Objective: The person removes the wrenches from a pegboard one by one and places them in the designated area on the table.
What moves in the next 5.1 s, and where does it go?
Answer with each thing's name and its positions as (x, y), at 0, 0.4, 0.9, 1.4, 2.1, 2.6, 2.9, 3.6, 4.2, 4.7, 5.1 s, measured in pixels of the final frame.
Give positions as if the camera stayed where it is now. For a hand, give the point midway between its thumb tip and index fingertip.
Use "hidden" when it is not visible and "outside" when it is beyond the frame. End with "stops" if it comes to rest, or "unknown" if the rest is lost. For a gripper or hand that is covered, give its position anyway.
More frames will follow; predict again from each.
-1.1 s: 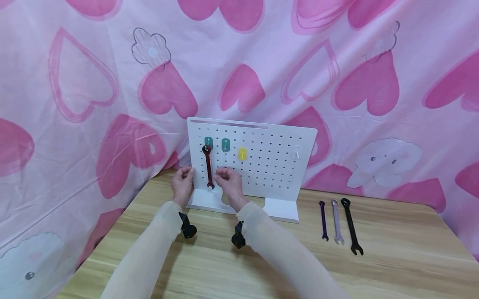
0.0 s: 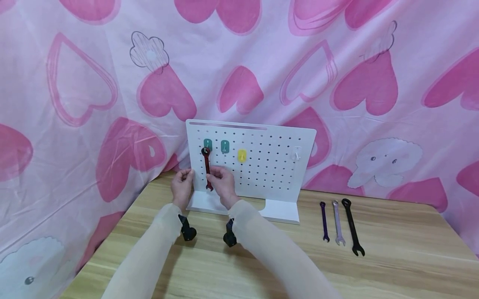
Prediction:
red combination wrench: (207, 169) (206, 170) (206, 172) (205, 172) (206, 173) (206, 175) (207, 176) stops
right hand: (207, 172) (204, 174) (204, 175) (203, 178) (205, 180) (205, 182) (205, 183) (206, 184) stops

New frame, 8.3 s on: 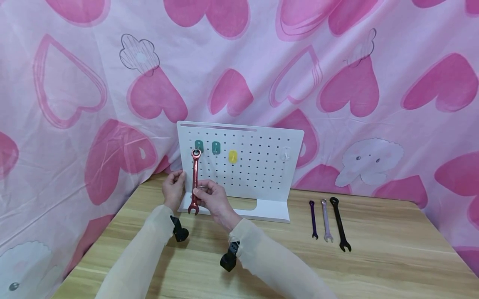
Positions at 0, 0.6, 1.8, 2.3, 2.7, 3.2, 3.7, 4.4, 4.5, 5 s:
red combination wrench: (195, 181) (194, 181) (201, 180) (212, 183) (223, 185) (243, 188) (250, 192) (262, 196) (264, 197) (272, 198)
right hand: (193, 188) (193, 187) (200, 187) (211, 192) (222, 194) (241, 198) (249, 202) (262, 205) (263, 206) (272, 208)

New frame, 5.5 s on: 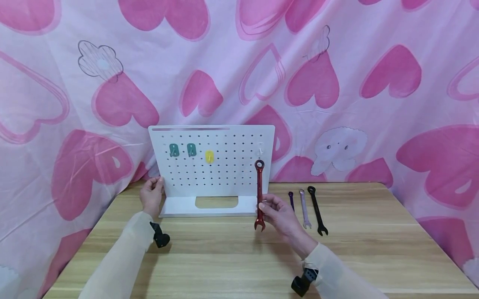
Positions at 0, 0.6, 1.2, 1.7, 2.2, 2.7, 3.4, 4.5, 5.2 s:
red combination wrench: (260, 195) (275, 198) (286, 202) (296, 204) (306, 205) (316, 204) (326, 204) (335, 203) (337, 204)
right hand: (260, 204) (276, 206) (288, 210) (297, 212) (307, 213) (316, 213) (327, 212) (338, 210) (339, 211)

